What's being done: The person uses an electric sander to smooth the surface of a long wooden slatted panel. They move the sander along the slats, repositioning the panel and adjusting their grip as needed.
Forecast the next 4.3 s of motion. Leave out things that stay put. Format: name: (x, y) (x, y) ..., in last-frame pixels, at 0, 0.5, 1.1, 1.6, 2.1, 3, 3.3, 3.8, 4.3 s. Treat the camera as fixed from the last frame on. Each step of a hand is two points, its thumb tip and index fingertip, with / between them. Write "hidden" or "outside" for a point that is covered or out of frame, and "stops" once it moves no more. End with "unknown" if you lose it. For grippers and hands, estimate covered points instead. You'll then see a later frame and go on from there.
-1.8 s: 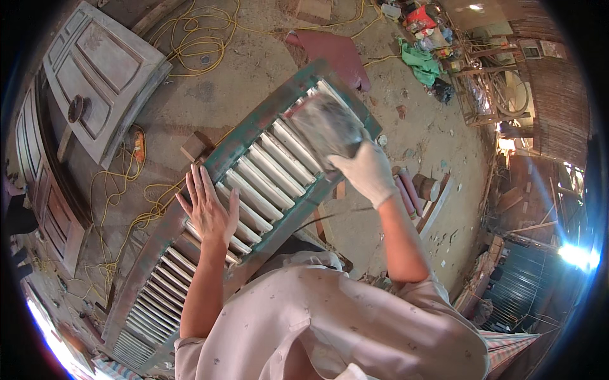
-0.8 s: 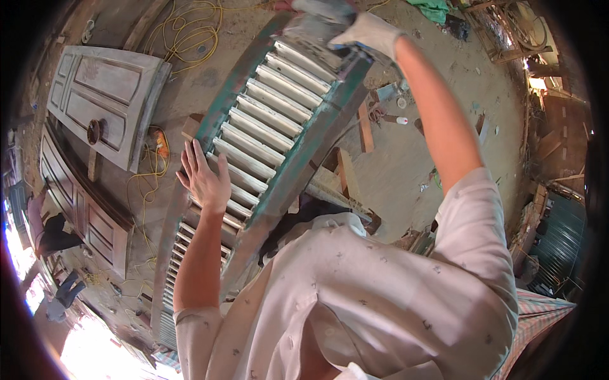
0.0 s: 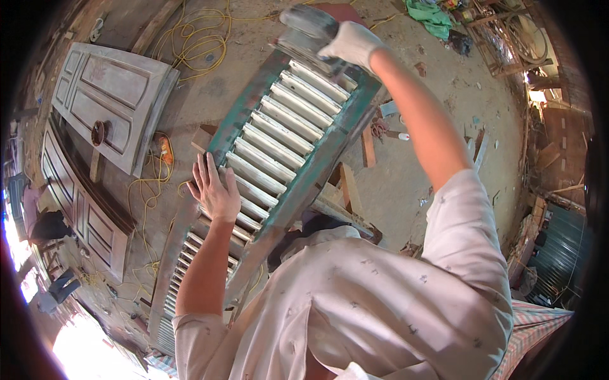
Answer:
gray electric sander: (308, 36) (368, 78) (324, 54) (376, 76) (319, 51) (370, 93) (294, 63) (313, 91) (363, 101)
left hand: (228, 170)/(207, 154) (231, 174)/(208, 157) (232, 178)/(208, 159) (233, 178)/(210, 159) (230, 173)/(207, 155) (233, 169)/(211, 152) (228, 168)/(207, 152) (206, 205)/(183, 197) (211, 208)/(185, 196)
right hand: (324, 58)/(343, 53) (380, 104)/(391, 96) (336, 77)/(356, 69) (383, 92)/(388, 78) (337, 75)/(350, 61) (379, 111)/(383, 99) (315, 91)/(333, 80) (333, 117)/(346, 96) (372, 114)/(381, 113)

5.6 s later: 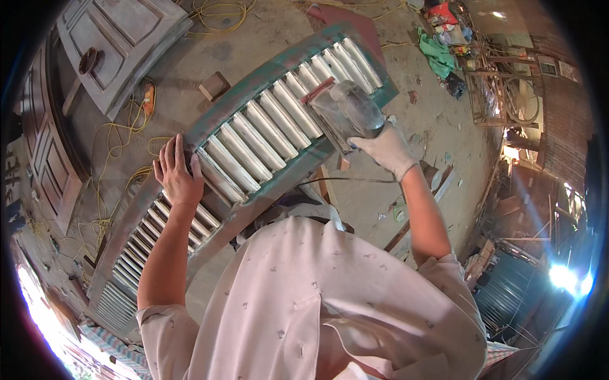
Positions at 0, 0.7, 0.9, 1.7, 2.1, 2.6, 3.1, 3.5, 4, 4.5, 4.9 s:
gray electric sander: (344, 112) (362, 129) (356, 133) (299, 115) (297, 108) (311, 78) (297, 91) (294, 102) (283, 104) (278, 102) (284, 103)
left hand: (192, 157)/(177, 135) (193, 152)/(178, 131) (195, 154)/(179, 131) (193, 218)/(182, 209) (275, 298)/(270, 292) (282, 289)/(279, 284) (284, 292)/(278, 288) (267, 290)/(261, 287) (244, 277)/(238, 273) (241, 279)/(235, 275) (242, 282)/(237, 278)
right hand: (349, 133)/(360, 119) (365, 155)/(375, 150) (363, 162)/(373, 157) (315, 142)/(329, 121) (315, 136)/(318, 111) (323, 89)/(328, 74) (317, 113)/(319, 88) (308, 126)/(316, 98) (301, 129)/(322, 96) (295, 134)/(323, 92) (303, 132)/(329, 88)

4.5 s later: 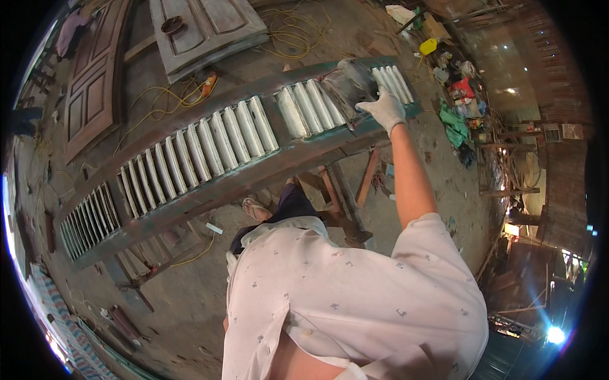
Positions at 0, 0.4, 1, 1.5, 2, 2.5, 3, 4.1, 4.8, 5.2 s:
left hand: (241, 267)/(235, 262) (241, 271)/(236, 266) (240, 281)/(235, 275) (236, 277)/(231, 271) (234, 281)/(229, 276) (230, 288)/(226, 282) (231, 274)/(229, 263) (275, 227)/(280, 217) (274, 211)/(284, 201) (262, 199)/(278, 193)
right hand: (358, 106)/(380, 88) (364, 106)/(383, 87) (326, 244)/(323, 237) (326, 240)/(322, 243) (332, 246)/(326, 249) (340, 257)/(338, 257) (327, 243)/(329, 232) (320, 147)/(324, 140) (325, 188)/(318, 176) (297, 179)/(303, 166)

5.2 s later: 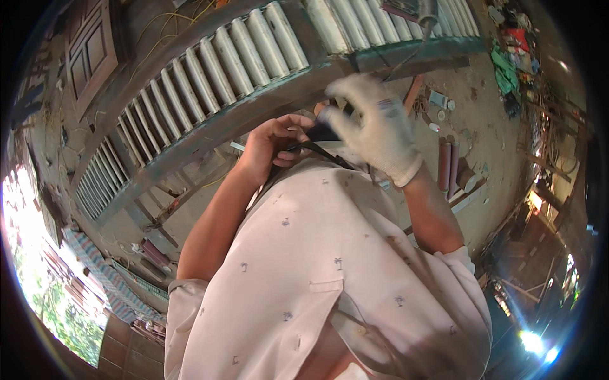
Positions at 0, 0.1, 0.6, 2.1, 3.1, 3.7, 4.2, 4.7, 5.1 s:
left hand: (285, 134)/(308, 124) (287, 139)/(309, 125) (291, 156)/(293, 146) (304, 125)/(308, 119) (303, 104)/(319, 96) (313, 97)/(325, 98) (333, 83)/(328, 75) (332, 90)/(326, 81) (328, 88)/(323, 75)
right hand: (333, 112)/(342, 94) (315, 147)/(318, 136) (343, 168)/(337, 150) (359, 136)/(351, 126) (328, 94)/(334, 99) (335, 87)/(346, 97) (338, 91)/(346, 98) (337, 94)/(342, 98) (335, 99)/(339, 106)

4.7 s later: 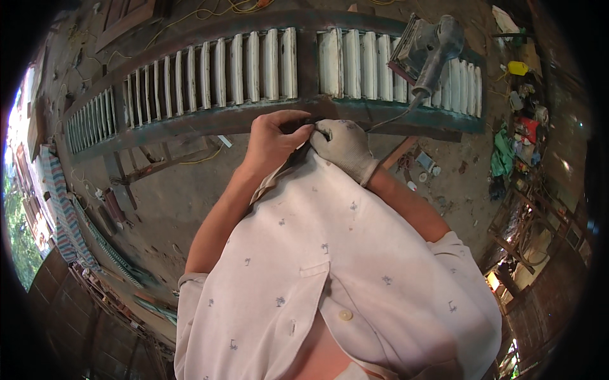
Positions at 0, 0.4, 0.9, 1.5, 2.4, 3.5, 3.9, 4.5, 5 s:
left hand: (309, 127)/(308, 116) (307, 124)/(308, 110) (310, 129)/(308, 119) (300, 112)/(301, 115) (286, 103)/(299, 101) (295, 103)/(302, 96) (295, 114)/(296, 111) (279, 150)/(270, 143) (286, 150)/(285, 157)
right hand: (312, 132)/(316, 136) (309, 135)/(313, 142) (313, 135)/(319, 141) (316, 129)/(316, 117) (312, 141)/(310, 132) (297, 137)/(304, 133) (302, 139)/(311, 142) (300, 143)/(313, 148) (302, 141)/(315, 148)

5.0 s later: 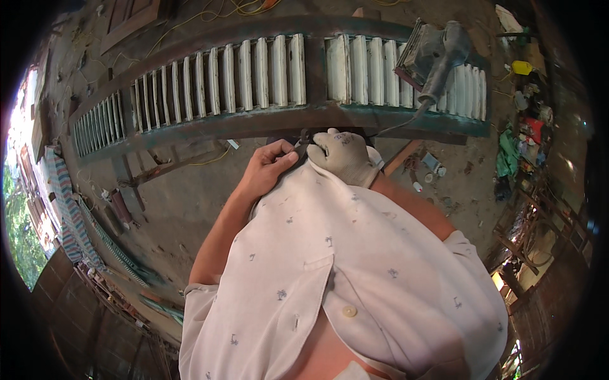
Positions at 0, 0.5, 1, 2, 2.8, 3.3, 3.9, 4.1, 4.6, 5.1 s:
left hand: (296, 155)/(294, 162) (304, 157)/(304, 139) (295, 157)/(291, 150) (295, 163)/(295, 149) (297, 157)/(302, 152) (292, 158)/(298, 149) (308, 145)/(307, 126) (304, 145)/(306, 130) (295, 155)/(294, 147) (302, 129)/(307, 118)
right hand: (311, 147)/(323, 153) (310, 143)/(322, 144) (316, 137)/(322, 138) (316, 135)/(320, 139) (315, 132)/(323, 139) (317, 130)/(324, 137) (312, 133)/(318, 136) (312, 135)/(321, 138) (312, 131)/(321, 135) (310, 122)/(310, 121)

